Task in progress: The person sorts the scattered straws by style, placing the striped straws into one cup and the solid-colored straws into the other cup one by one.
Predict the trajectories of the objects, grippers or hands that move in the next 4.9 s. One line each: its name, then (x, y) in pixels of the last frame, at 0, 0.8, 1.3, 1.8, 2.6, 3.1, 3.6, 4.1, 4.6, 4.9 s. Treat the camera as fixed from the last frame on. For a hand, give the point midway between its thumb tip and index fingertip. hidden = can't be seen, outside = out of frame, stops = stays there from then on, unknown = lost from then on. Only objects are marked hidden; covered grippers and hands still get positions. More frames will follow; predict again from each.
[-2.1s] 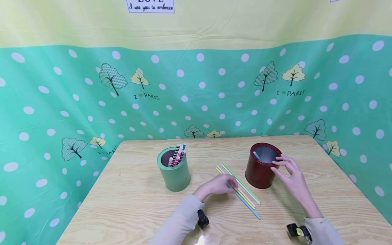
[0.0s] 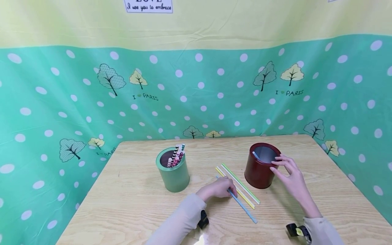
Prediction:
blue straw: (236, 199) (236, 198) (236, 194) (237, 187) (238, 174) (241, 163) (240, 153) (242, 145) (244, 143) (246, 143)
left hand: (232, 199) (233, 199) (233, 196) (234, 190) (238, 177) (239, 167) (239, 157) (242, 147) (243, 144) (245, 144)

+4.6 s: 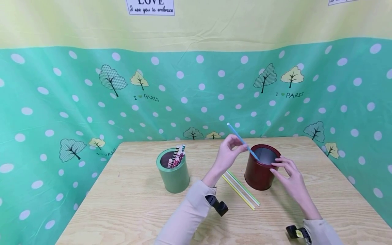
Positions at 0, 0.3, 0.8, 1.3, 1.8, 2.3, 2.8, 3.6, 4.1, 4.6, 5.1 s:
blue straw: (244, 144) (246, 144) (248, 145) (253, 155) (256, 156) stops
left hand: (243, 145) (245, 145) (247, 145) (246, 144) (238, 154) (237, 167) (234, 179) (232, 188) (231, 189) (231, 191) (230, 195)

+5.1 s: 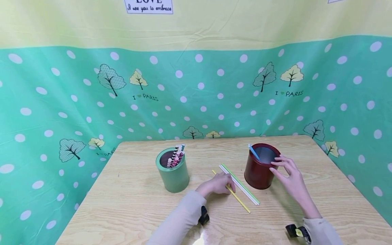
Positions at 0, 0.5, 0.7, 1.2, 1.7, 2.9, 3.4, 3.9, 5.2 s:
yellow straw: (231, 191) (230, 191) (230, 191) (231, 190) (233, 182) (239, 168) (240, 155) (240, 148) (247, 146)
left hand: (230, 195) (230, 196) (230, 196) (231, 194) (233, 186) (237, 169) (239, 157) (238, 148) (245, 145)

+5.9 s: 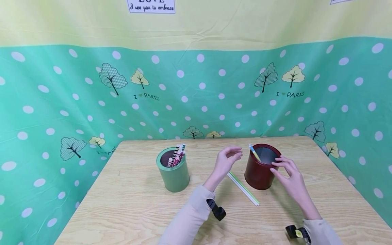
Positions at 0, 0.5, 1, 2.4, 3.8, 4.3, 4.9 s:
left hand: (240, 152) (237, 164) (238, 175) (235, 187) (231, 192) (231, 192) (234, 188)

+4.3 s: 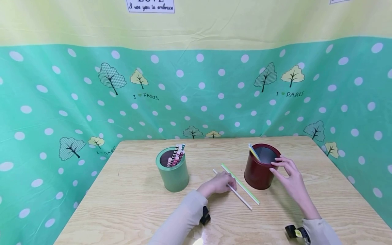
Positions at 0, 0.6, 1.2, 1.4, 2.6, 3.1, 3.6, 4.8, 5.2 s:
pale pink straw: (232, 189) (233, 184) (236, 177) (237, 174) (242, 152) (242, 145) (245, 144) (255, 158) (269, 161)
left hand: (231, 192) (233, 188) (236, 179) (237, 176) (241, 156) (241, 147) (243, 143) (249, 148) (246, 152)

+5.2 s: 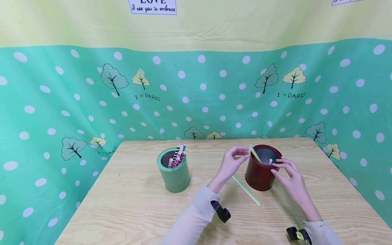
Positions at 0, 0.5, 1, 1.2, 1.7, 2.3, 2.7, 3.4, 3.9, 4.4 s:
left hand: (247, 153) (245, 164) (243, 174) (242, 178) (239, 183) (238, 185) (238, 186) (236, 191) stops

